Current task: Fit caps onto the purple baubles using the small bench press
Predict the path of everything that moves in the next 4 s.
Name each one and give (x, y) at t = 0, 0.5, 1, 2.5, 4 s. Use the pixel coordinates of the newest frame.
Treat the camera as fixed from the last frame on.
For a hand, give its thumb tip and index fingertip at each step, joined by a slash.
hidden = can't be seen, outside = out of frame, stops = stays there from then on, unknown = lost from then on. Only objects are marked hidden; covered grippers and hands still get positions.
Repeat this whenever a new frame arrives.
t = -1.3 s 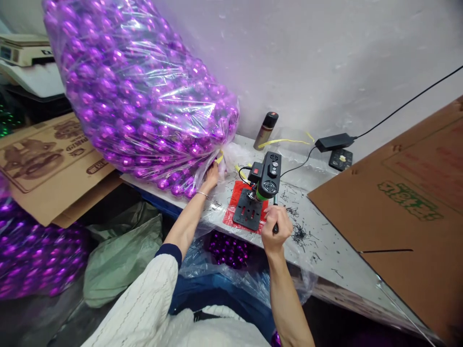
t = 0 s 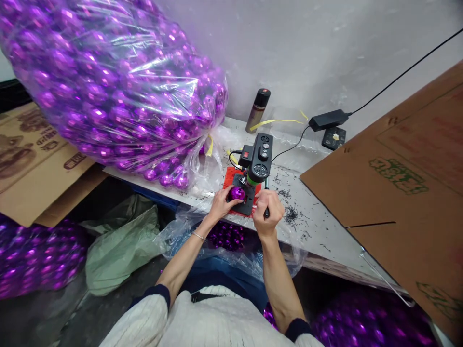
left hand: (242, 200)/(234, 186) (245, 204)/(241, 189) (245, 200)/(242, 189) (248, 198)/(243, 186) (206, 153)/(205, 141)

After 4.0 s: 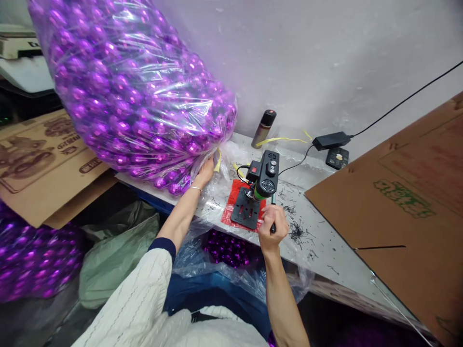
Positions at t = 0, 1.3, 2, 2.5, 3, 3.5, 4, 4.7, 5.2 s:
purple bauble: hidden (245, 203) (250, 206) (251, 207) (250, 206) (247, 213) hidden hidden hidden
large clear bag of purple baubles: (136, 96) (136, 96) (136, 96) (136, 96) (136, 96) (136, 96) (136, 96) (136, 83) (132, 81)
black bench press lever: (273, 225) (274, 225) (270, 229) (268, 229) (267, 228) (281, 218) (276, 223) (271, 226) (271, 226)
left hand: (214, 165)/(213, 153) (248, 210)/(241, 196) (254, 213)/(249, 198) (253, 214)/(249, 198) (252, 212)/(249, 198) (252, 222)/(245, 203) (223, 230)/(221, 218) (191, 174)/(188, 173) (190, 112)/(177, 94)
right hand: (270, 212)/(262, 220) (270, 213)/(261, 218) (266, 217)/(258, 221) (266, 219)/(258, 222) (265, 220)/(257, 223) (279, 203)/(267, 211) (271, 209)/(263, 216) (268, 212)/(261, 220) (268, 213)/(260, 220)

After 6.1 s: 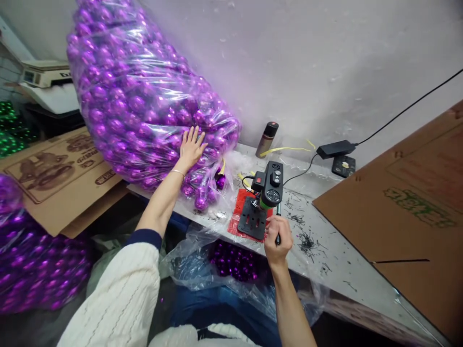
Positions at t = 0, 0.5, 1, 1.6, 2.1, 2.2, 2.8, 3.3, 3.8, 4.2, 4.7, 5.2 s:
purple bauble: (220, 179) (220, 179) (222, 175) (225, 197) (247, 216) (249, 216) (257, 215) (257, 214) (256, 215) (257, 215) hidden hidden
large clear bag of purple baubles: (148, 106) (169, 125) stops
left hand: (208, 142)/(206, 132) (219, 188)/(218, 190) (223, 186)/(225, 182) (220, 191)/(224, 186) (252, 224)/(244, 208) (253, 224)/(247, 207) (259, 224)/(256, 206) (259, 225)/(255, 208) (259, 225)/(255, 208) (259, 224)/(254, 207) (254, 266)/(249, 241) (213, 198)/(215, 199)

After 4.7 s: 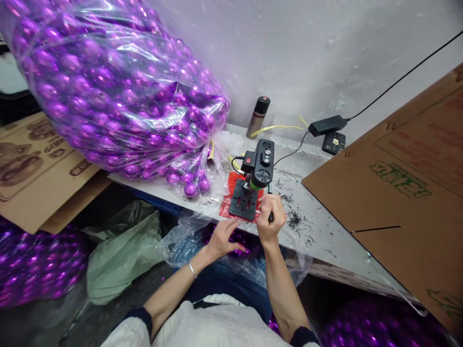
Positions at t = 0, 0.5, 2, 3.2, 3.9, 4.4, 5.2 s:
purple bauble: hidden (202, 174) (243, 198) (246, 199) (246, 199) (244, 239) hidden
black bench press lever: (271, 214) (269, 216) (272, 215) (265, 220) (261, 221) (270, 215) (267, 217)
left hand: (245, 245)/(240, 222) (203, 183)/(205, 184) (248, 205)/(242, 190) (250, 205)/(244, 191) (249, 205)/(244, 191) (248, 253)/(246, 230) (218, 171)/(211, 159)
right hand: (267, 201)/(258, 209) (265, 203)/(257, 211) (267, 202)/(258, 208) (262, 210)/(254, 213) (259, 212)/(252, 216) (267, 202)/(258, 210) (263, 205)/(255, 211)

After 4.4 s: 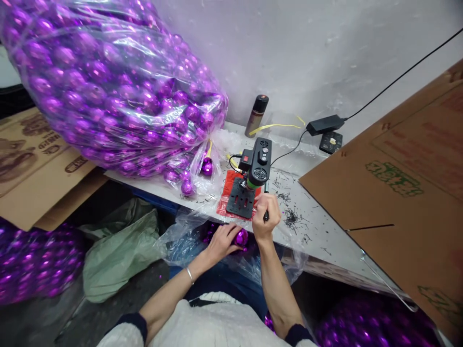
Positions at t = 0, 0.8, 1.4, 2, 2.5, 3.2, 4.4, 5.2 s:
purple bauble: (207, 168) (210, 164) (235, 195) (242, 197) (244, 195) (243, 195) hidden hidden
left hand: (244, 251)/(243, 228) (215, 170)/(209, 157) (238, 197)/(232, 188) (247, 203)/(242, 191) (248, 203)/(242, 190) (248, 203)/(242, 190) (213, 163)/(211, 154) (229, 197)/(227, 191)
right hand: (263, 200)/(254, 208) (259, 203)/(252, 209) (260, 202)/(252, 207) (260, 203)/(253, 208) (259, 205)/(252, 210) (257, 210)/(250, 213) (260, 203)/(252, 210) (261, 203)/(253, 208)

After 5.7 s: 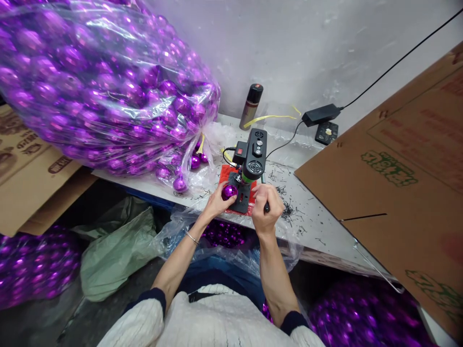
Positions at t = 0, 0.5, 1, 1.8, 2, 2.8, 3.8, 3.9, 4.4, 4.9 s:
purple bauble: (229, 192) (236, 191) (233, 185) (240, 192) (241, 192) (240, 191) hidden hidden hidden hidden
purple bauble: (194, 162) (194, 162) (194, 162) (194, 162) (194, 162) (194, 162) hidden hidden (197, 164) (229, 193)
black bench press lever: (266, 204) (269, 202) (268, 203) (266, 205) (262, 210) (255, 213) (261, 209) stops
left hand: (235, 197)/(229, 182) (242, 197)/(237, 183) (236, 189)/(231, 179) (244, 198)/(238, 183) (243, 199)/(237, 184) (243, 198)/(237, 185) (202, 165)/(205, 160) (197, 161)/(199, 156) (201, 165)/(198, 156) (235, 198)/(226, 183)
right hand: (262, 190)/(252, 196) (264, 187)/(254, 193) (262, 188)/(254, 195) (260, 192)/(251, 196) (256, 198)/(248, 202) (251, 205)/(245, 208) (257, 196)/(249, 204) stops

